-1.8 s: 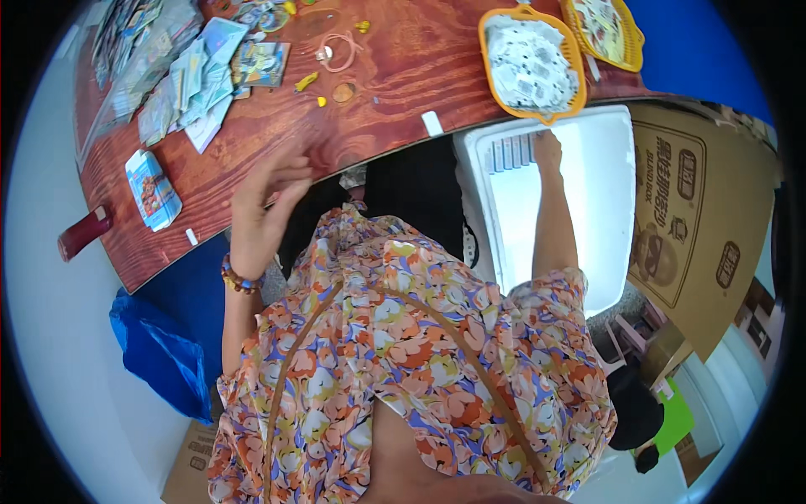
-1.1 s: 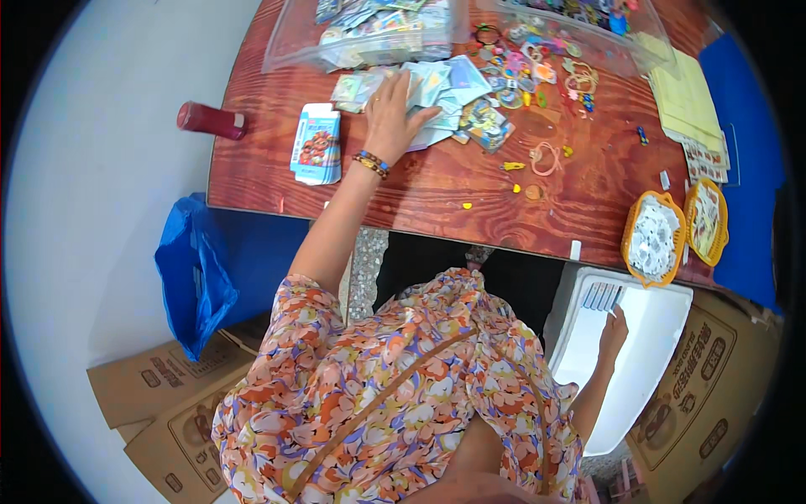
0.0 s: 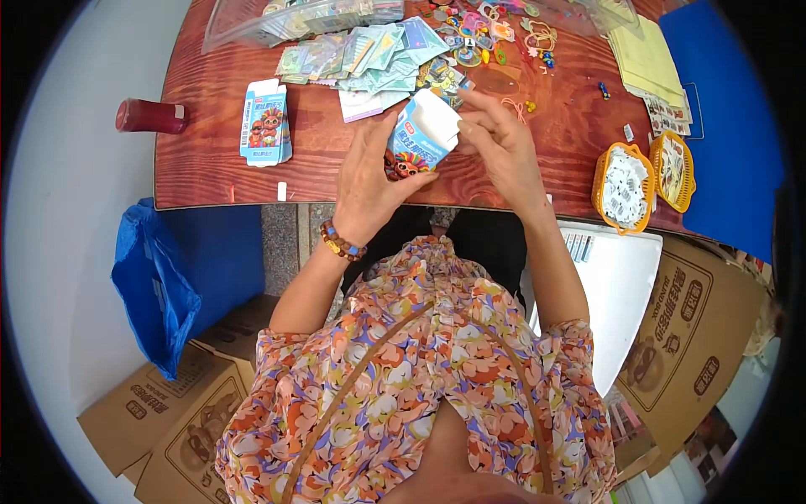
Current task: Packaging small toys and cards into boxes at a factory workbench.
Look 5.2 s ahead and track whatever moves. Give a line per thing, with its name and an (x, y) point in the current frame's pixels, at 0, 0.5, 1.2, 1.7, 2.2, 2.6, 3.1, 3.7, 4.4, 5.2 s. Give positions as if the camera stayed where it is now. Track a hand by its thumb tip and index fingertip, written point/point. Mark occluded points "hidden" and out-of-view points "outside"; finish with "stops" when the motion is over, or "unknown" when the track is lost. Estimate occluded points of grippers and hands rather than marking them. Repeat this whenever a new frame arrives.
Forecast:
blue cartoon carton: (419, 139) (446, 127) (453, 175) (466, 187) (470, 192) (467, 195) (471, 200) (473, 204) (470, 209) (464, 199)
left hand: (429, 178)/(398, 110) (453, 157)/(421, 109) (442, 180)/(438, 138) (456, 189)/(453, 147) (463, 191)/(448, 140) (465, 194)/(457, 139) (465, 198)/(463, 142) (465, 200)/(472, 154) (466, 203)/(472, 158) (456, 175)/(455, 157)
right hand: (459, 130)/(452, 102) (460, 149)/(474, 118) (478, 158)/(470, 142) (494, 143)/(484, 138) (498, 160)/(487, 147) (496, 172)/(491, 157) (496, 168)/(492, 160) (510, 176)/(497, 161) (502, 198)/(491, 175) (514, 196)/(505, 157)

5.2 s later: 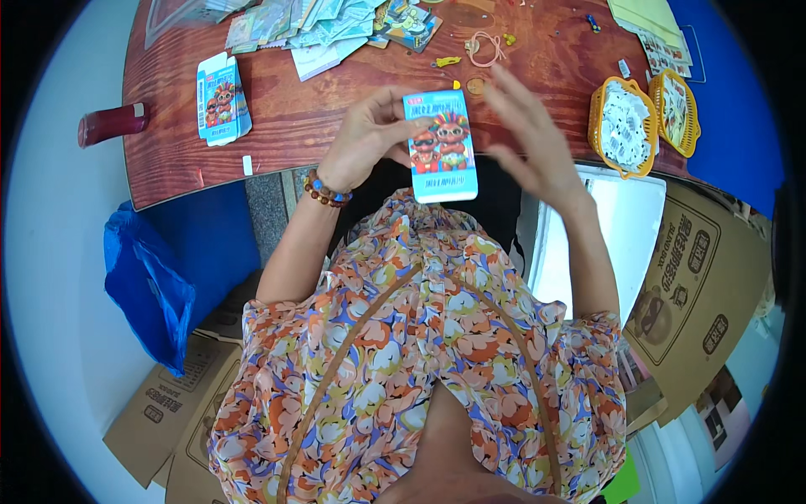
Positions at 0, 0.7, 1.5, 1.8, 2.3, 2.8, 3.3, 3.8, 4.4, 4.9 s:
blue cartoon carton: (440, 145) (391, 97) (377, 80) (399, 86) (410, 80) (398, 77) (409, 77) (410, 74) (397, 65) (429, 73)
dark illustrated card packet: (411, 25) (411, 25) (459, 28) (446, 66) hidden hidden hidden hidden hidden hidden
small green toy: outside outside outside outside outside outside outside outside (478, 4) hidden
left hand: (427, 120)/(425, 100) (417, 132)/(348, 64) (387, 113)/(342, 60) (401, 116)/(373, 50) (406, 116)/(379, 48) (395, 112)/(366, 51) (403, 110)/(381, 47) (407, 106)/(378, 46) (395, 99)/(362, 41) (429, 108)/(408, 41)
right hand: (497, 137)/(481, 94) (412, 140)/(399, 117) (488, 22)/(484, 18) (480, 45)/(474, 34) (441, 42)/(434, 28) (489, 48)/(500, 38) (486, 31)/(485, 37) (471, 32)/(461, 29) (488, 16)/(498, 14) (451, 57)/(443, 36)

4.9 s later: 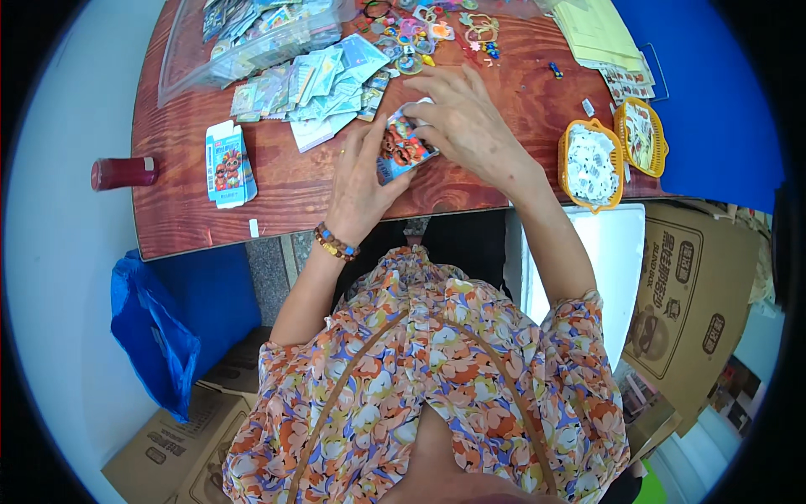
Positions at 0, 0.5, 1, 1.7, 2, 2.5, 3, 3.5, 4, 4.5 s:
blue cartoon carton: (405, 142) (431, 159) (434, 157) (466, 170) (460, 170) (466, 173) (465, 172) (473, 174) (506, 168) (463, 111)
small white sachet: hidden hidden hidden hidden hidden hidden hidden (598, 152) (525, 164) (453, 197)
left hand: (408, 174)/(386, 115) (433, 192)/(410, 136) (433, 190)/(415, 133) (459, 204)/(449, 144) (455, 201)/(444, 142) (458, 205)/(448, 146) (456, 205)/(447, 146) (461, 205)/(453, 145) (493, 195)/(494, 138) (463, 143)/(443, 92)
right hand: (423, 127)/(414, 109) (591, 161)/(594, 156) (597, 146)/(596, 148) (596, 168)/(596, 164) (604, 158)/(604, 161) (589, 162)/(589, 156) (586, 160)/(588, 159) (602, 150)/(600, 146) (539, 155)/(538, 148) (518, 143)/(516, 129)

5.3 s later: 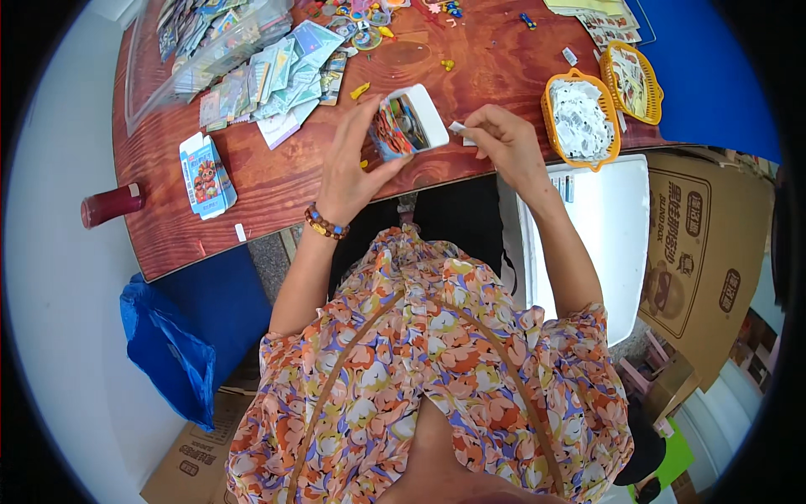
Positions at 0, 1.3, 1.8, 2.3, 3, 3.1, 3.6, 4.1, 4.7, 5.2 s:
blue cartoon carton: (405, 126) (444, 122) (431, 126) (449, 126) (454, 114) (452, 115) (430, 103) (437, 120) (423, 151) (427, 168)
yellow-backed sticker: hidden hidden hidden (625, 91) (572, 68) (505, 91) hidden hidden hidden hidden
left hand: (403, 157)/(375, 99) (446, 151)/(426, 94) (433, 157)/(409, 106) (446, 156)/(428, 98) (444, 148)/(423, 91) (446, 147)/(423, 88) (434, 136)/(397, 82) (421, 134)/(398, 88) (409, 161)/(405, 119) (414, 174)/(402, 129)
right hand: (465, 131)/(466, 131) (485, 114)/(475, 94) (626, 92)/(632, 92) (628, 93)/(630, 92) (596, 81)/(591, 75) (532, 93)/(528, 88) (486, 110)/(480, 96) (463, 119)/(455, 96) (451, 134)/(437, 113) (450, 140)/(434, 127)

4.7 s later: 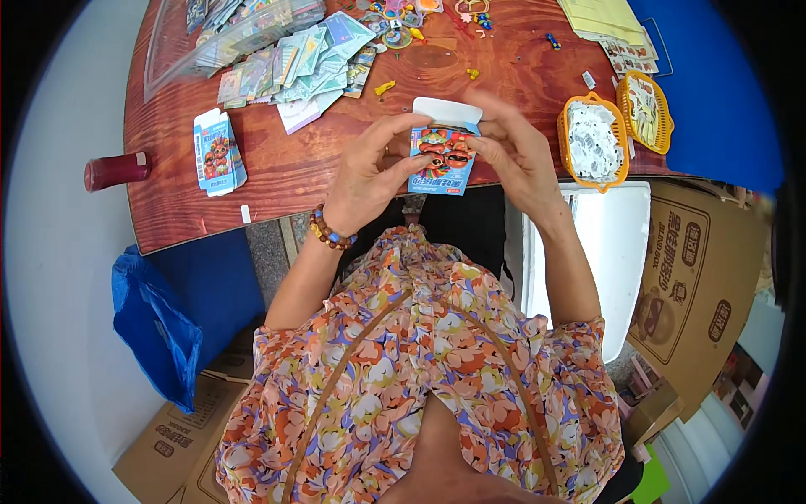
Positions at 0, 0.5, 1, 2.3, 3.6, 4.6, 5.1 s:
blue cartoon carton: (443, 154) (445, 170) (444, 170) (474, 197) (574, 204) hidden hidden
blue cartoon carton: (217, 152) (217, 152) (217, 152) (217, 152) (218, 147) (338, 175) (362, 157)
left hand: (428, 162)/(429, 120) (431, 175)/(425, 129) (431, 173)/(417, 125) (461, 197)/(471, 165) (235, 150)/(189, 147) (365, 201)/(324, 152) (372, 165)/(353, 136)
right hand: (472, 141)/(462, 119) (471, 146)/(456, 132) (477, 153)/(459, 134) (489, 203)/(484, 177) (577, 191)/(579, 191) (380, 145)/(374, 105) (391, 142)/(392, 114)

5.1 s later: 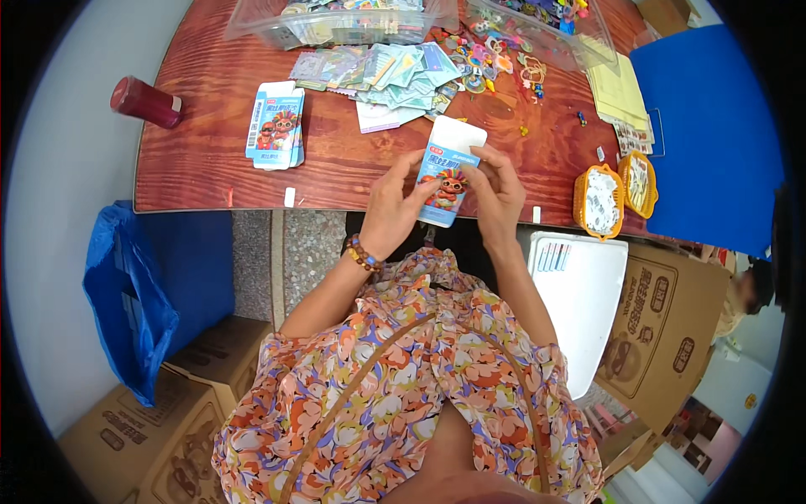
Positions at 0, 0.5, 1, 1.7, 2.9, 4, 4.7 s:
blue cartoon carton: (447, 176) (417, 174) (411, 182) (474, 183) (487, 193) (393, 140) (412, 146)
left hand: (440, 187)/(425, 158) (409, 193)/(399, 144) (403, 195)/(401, 153) (454, 191)/(448, 145) (461, 198)/(467, 161) (409, 174)/(370, 129) (417, 181)/(382, 134)
right hand: (466, 171)/(473, 149) (443, 169)/(442, 155) (441, 161)/(434, 140) (492, 164)/(478, 153) (491, 181)/(485, 168) (426, 85)/(447, 76) (475, 114)/(474, 104)

